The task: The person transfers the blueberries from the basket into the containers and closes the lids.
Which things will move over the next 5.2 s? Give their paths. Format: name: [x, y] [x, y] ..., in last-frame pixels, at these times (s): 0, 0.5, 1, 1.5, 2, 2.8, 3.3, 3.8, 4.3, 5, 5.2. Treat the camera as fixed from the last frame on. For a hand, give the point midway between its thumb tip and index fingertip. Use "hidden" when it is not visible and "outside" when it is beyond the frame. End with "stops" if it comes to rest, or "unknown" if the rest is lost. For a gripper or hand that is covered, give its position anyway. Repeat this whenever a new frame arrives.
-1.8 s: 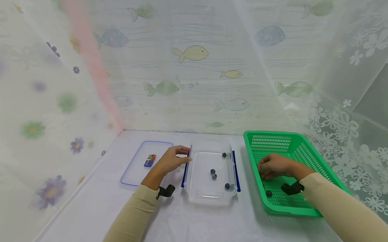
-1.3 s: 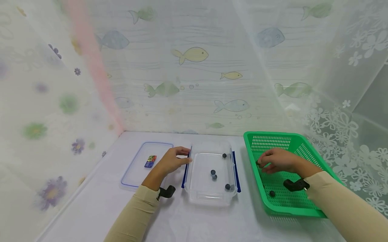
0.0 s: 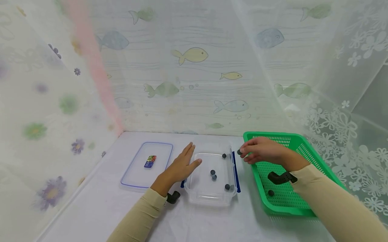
blueberry: [239, 152] [226, 155] [222, 159] [222, 159] [222, 162] [219, 174] stops
right hand: [239, 152] [225, 155] [222, 158] [222, 158] [222, 159] [229, 153] [243, 152] [253, 153] [254, 160] [254, 164] [254, 163]

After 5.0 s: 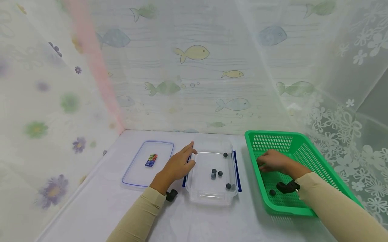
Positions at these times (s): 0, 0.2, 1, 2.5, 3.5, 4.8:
blueberry: hidden hidden hidden [266, 165] [253, 157] [232, 159]
right hand: [255, 164] [256, 162] [261, 172] [263, 164] [249, 155] [229, 155]

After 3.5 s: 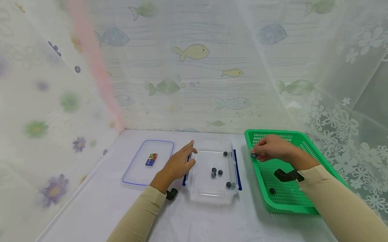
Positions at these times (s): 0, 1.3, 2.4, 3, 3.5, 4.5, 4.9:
blueberry: [253, 155] [232, 157] [231, 157] [227, 172] stops
right hand: [249, 153] [229, 154] [229, 153] [229, 153] [230, 153] [257, 160] [264, 173]

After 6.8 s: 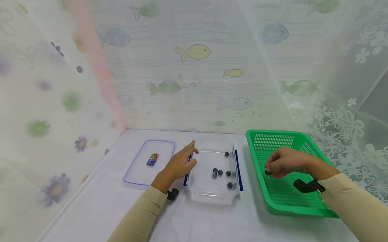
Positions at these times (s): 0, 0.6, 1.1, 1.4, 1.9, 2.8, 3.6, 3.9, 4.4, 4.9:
blueberry: [267, 172] [256, 163] [239, 161] [234, 160] [233, 158] [197, 161] stops
right hand: [265, 169] [254, 160] [238, 157] [232, 157] [231, 155] [232, 155] [233, 155] [240, 155] [255, 157] [263, 169]

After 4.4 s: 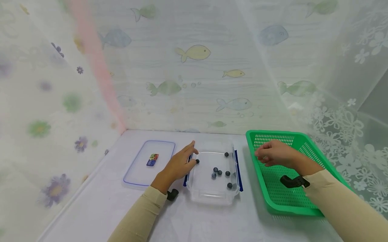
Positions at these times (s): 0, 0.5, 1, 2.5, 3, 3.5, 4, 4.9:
blueberry: hidden hidden hidden [262, 167] [259, 158] [248, 154] [235, 155] [225, 177]
right hand: [255, 157] [263, 169] [262, 173] [261, 168] [258, 159] [247, 155] [234, 155] [229, 156]

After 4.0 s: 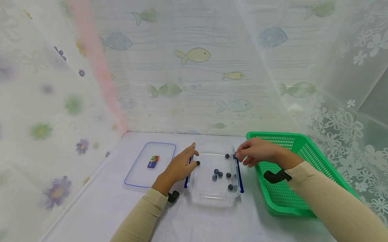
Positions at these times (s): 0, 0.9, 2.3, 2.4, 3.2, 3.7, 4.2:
blueberry: [235, 156] [225, 178] stops
right hand: [235, 156] [230, 157] [254, 160] [257, 161] [262, 173] [262, 176] [262, 180]

